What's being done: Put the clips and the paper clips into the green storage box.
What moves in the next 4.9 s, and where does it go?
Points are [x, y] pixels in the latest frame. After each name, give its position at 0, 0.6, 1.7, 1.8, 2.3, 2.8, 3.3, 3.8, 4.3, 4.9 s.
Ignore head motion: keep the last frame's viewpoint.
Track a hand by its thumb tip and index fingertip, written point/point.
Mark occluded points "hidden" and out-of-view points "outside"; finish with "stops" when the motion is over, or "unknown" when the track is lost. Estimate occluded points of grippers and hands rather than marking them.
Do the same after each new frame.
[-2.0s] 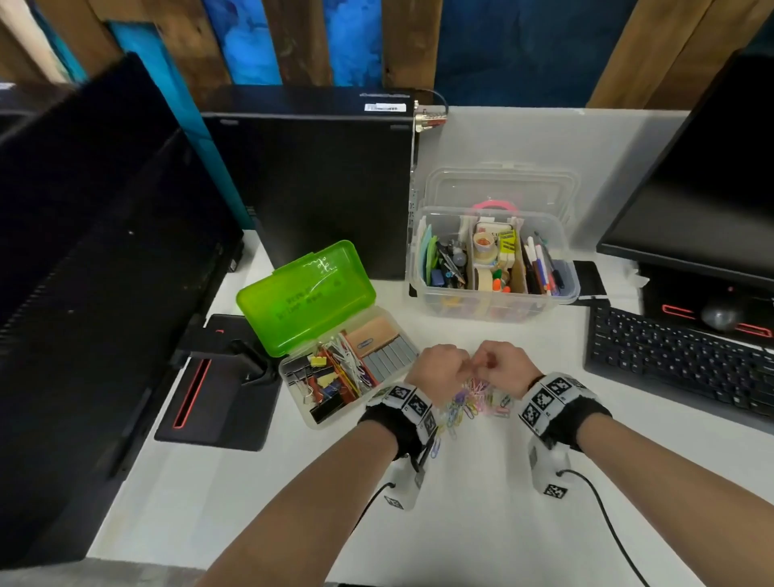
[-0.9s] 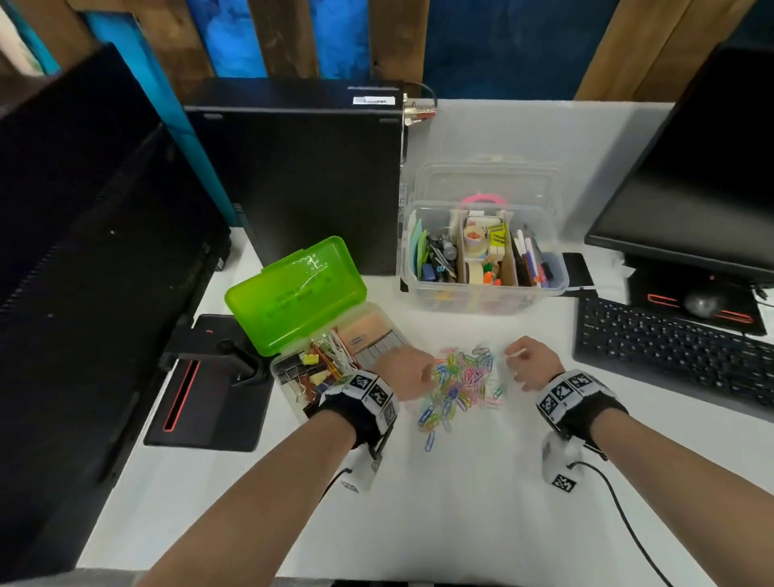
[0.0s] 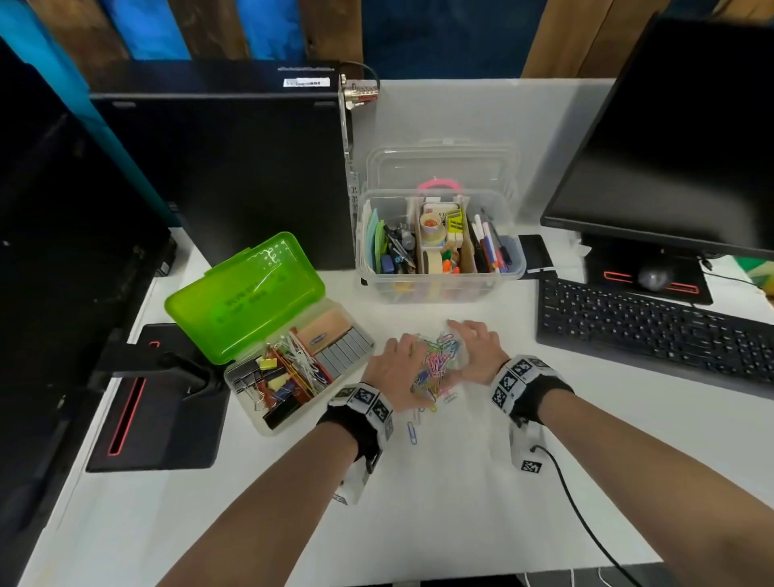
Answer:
bunch of colorful paper clips: [437, 363] [422, 369] [384, 371] [384, 371] [384, 371] [384, 371] [384, 371] [422, 368] [413, 357] [425, 367]
left hand: [431, 399]/[421, 347] [408, 362]/[420, 355] [365, 312]/[372, 307] [340, 304]/[347, 299] [319, 325]/[318, 321] [313, 312]/[321, 315] [412, 445]/[405, 415] [410, 366]/[404, 346] [419, 379]/[405, 338] [407, 363]/[407, 356]
right hand: [441, 382]/[448, 323] [434, 364]/[428, 354] [409, 324]/[409, 314] [383, 317]/[383, 306] [329, 316]/[322, 318] [347, 314]/[333, 314] [485, 357]/[473, 351] [469, 353]/[469, 334] [417, 385]/[409, 332] [435, 361]/[429, 355]

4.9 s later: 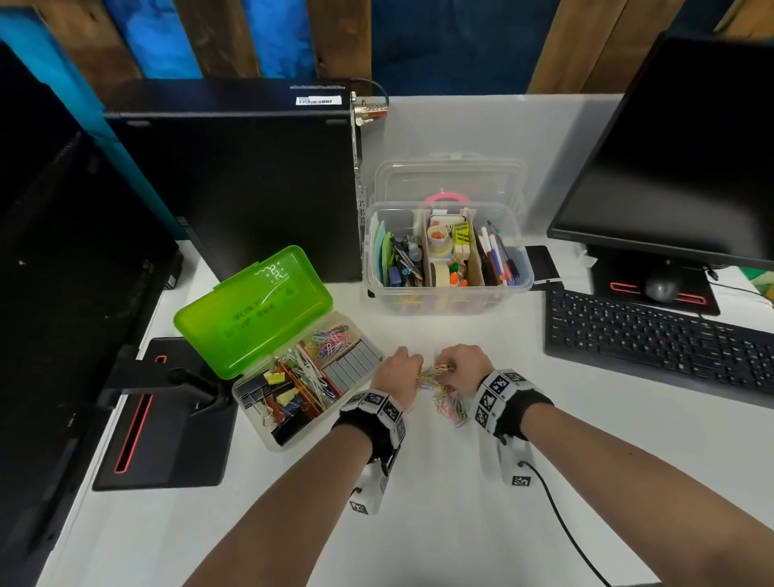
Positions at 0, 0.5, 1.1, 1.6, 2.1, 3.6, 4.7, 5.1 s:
bunch of colorful paper clips: [438, 382] [432, 395] [432, 395] [432, 395] [432, 395] [435, 374] [335, 324] [335, 332]
left hand: [416, 376]/[415, 369] [413, 356]/[409, 350] [331, 326]/[329, 321] [322, 338]/[327, 333] [402, 341]/[401, 340] [428, 379]/[424, 368] [337, 326]/[331, 323] [328, 328]/[332, 323]
right hand: [444, 374]/[437, 367] [445, 358]/[440, 358] [357, 332]/[359, 331] [340, 325]/[336, 326] [437, 349]/[424, 345] [436, 385]/[437, 375] [352, 333]/[354, 330] [353, 320]/[344, 317]

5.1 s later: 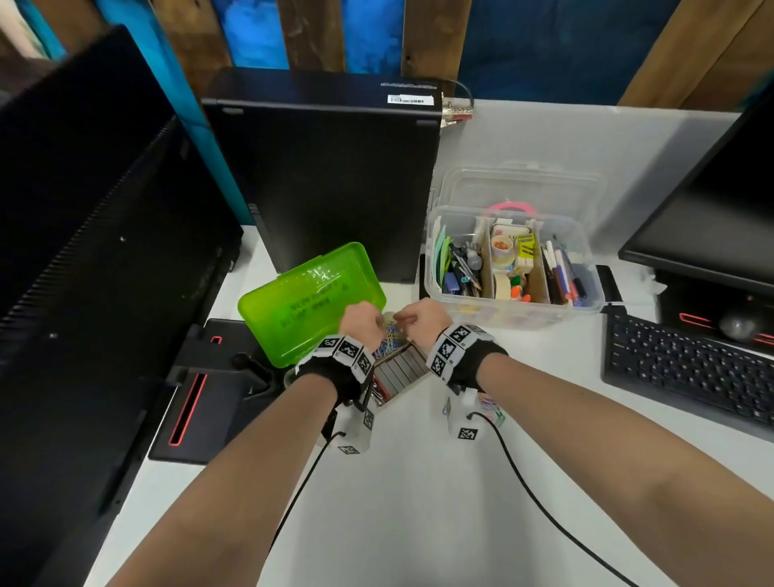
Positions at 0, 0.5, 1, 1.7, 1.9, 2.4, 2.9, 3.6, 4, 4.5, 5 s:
left hand: [380, 328]/[383, 324] [458, 372]/[447, 364] [460, 403]/[462, 381] [480, 407]/[476, 385] [479, 395]/[475, 389] [460, 375]/[458, 371] [387, 332]/[381, 330] [376, 329]/[380, 329] [482, 404]/[463, 389] [455, 395]/[461, 375] [450, 391]/[463, 372]
right hand: [407, 323]/[397, 319] [478, 359]/[463, 350] [490, 403]/[492, 385] [485, 407]/[484, 389] [486, 400]/[485, 393] [489, 387]/[497, 390] [401, 338]/[405, 336] [412, 330]/[400, 335] [514, 403]/[526, 393] [493, 410]/[495, 389] [490, 416]/[487, 407]

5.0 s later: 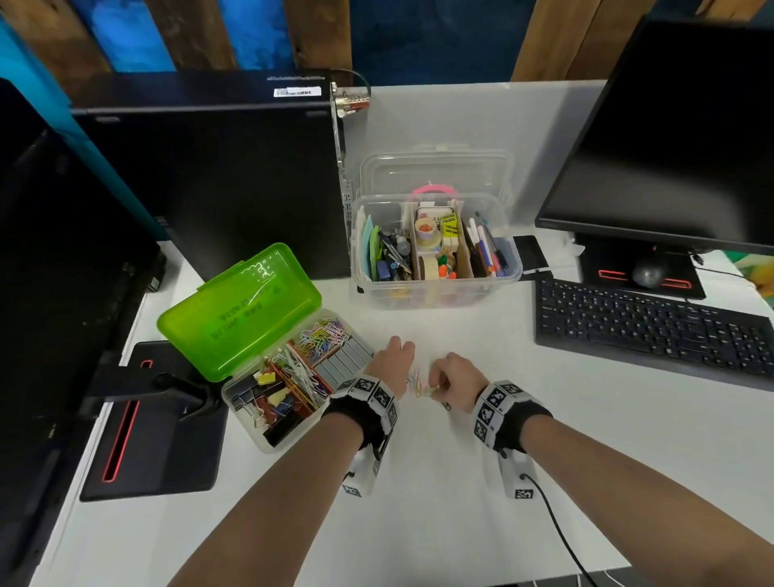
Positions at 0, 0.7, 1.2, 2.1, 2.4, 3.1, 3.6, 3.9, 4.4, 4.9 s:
left hand: [395, 376]/[406, 357] [395, 378]/[407, 363] [394, 354]/[402, 351] [342, 332]/[347, 329] [342, 329]/[345, 332] [414, 385]/[411, 372] [400, 376]/[405, 368] [397, 366]/[400, 355] [398, 364]/[406, 352] [401, 367]/[404, 359]
right hand: [436, 395]/[432, 386] [442, 383]/[447, 378] [432, 364]/[436, 360] [387, 340]/[373, 331] [395, 345]/[381, 334] [451, 399]/[455, 384] [439, 391]/[438, 394] [440, 375]/[439, 377] [421, 366]/[413, 357] [432, 373]/[432, 371]

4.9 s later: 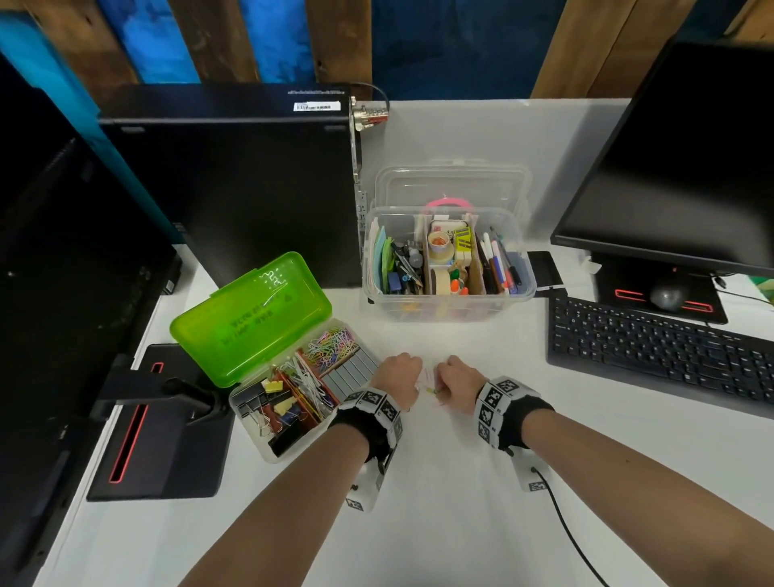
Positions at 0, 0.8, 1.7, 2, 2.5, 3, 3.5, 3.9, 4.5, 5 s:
left hand: [409, 381]/[412, 373] [408, 385]/[410, 377] [414, 382]/[414, 378] [396, 351]/[393, 352] [311, 351]/[318, 351] [407, 367]/[396, 366] [400, 390]/[399, 382] [401, 392]/[403, 381] [402, 390]/[404, 379] [324, 343]/[324, 344]
right hand: [439, 389]/[440, 386] [430, 374]/[427, 362] [435, 382]/[441, 382] [438, 388]/[444, 388] [344, 346]/[350, 349] [459, 348]/[450, 347] [454, 380]/[453, 382] [444, 408]/[444, 400] [435, 407]/[442, 405] [389, 363]/[389, 358]

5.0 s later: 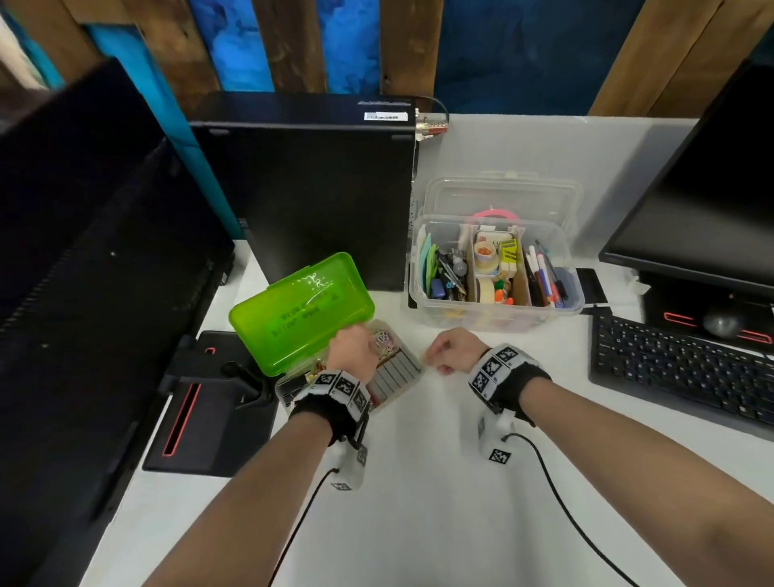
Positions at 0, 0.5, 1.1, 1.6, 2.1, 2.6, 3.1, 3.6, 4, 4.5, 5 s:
green storage box lid: [301, 312] [301, 312] [308, 308] [344, 357] [344, 373] [342, 369] [386, 375] stops
clear box lid with pink handle: [502, 200] [502, 200] [502, 200] [502, 200] [502, 200] [502, 200] [506, 195] [498, 200] [501, 197] [524, 189] [503, 255]
left hand: [367, 341]/[367, 343] [354, 331]/[358, 335] [302, 302]/[282, 271] [371, 387]/[348, 364] [385, 392]/[348, 343] [385, 350]/[365, 332] [475, 204]/[491, 176] [459, 194]/[473, 170] [456, 171]/[465, 164] [471, 172]/[491, 156] [467, 280]/[482, 262]
right hand: [429, 366]/[431, 362] [393, 331]/[378, 334] [404, 336]/[402, 339] [410, 313]/[406, 323] [395, 385]/[386, 349] [399, 367]/[390, 338] [545, 201]/[542, 171] [559, 191]/[542, 179] [552, 172]/[546, 167] [598, 171]/[591, 161] [562, 289]/[554, 282]

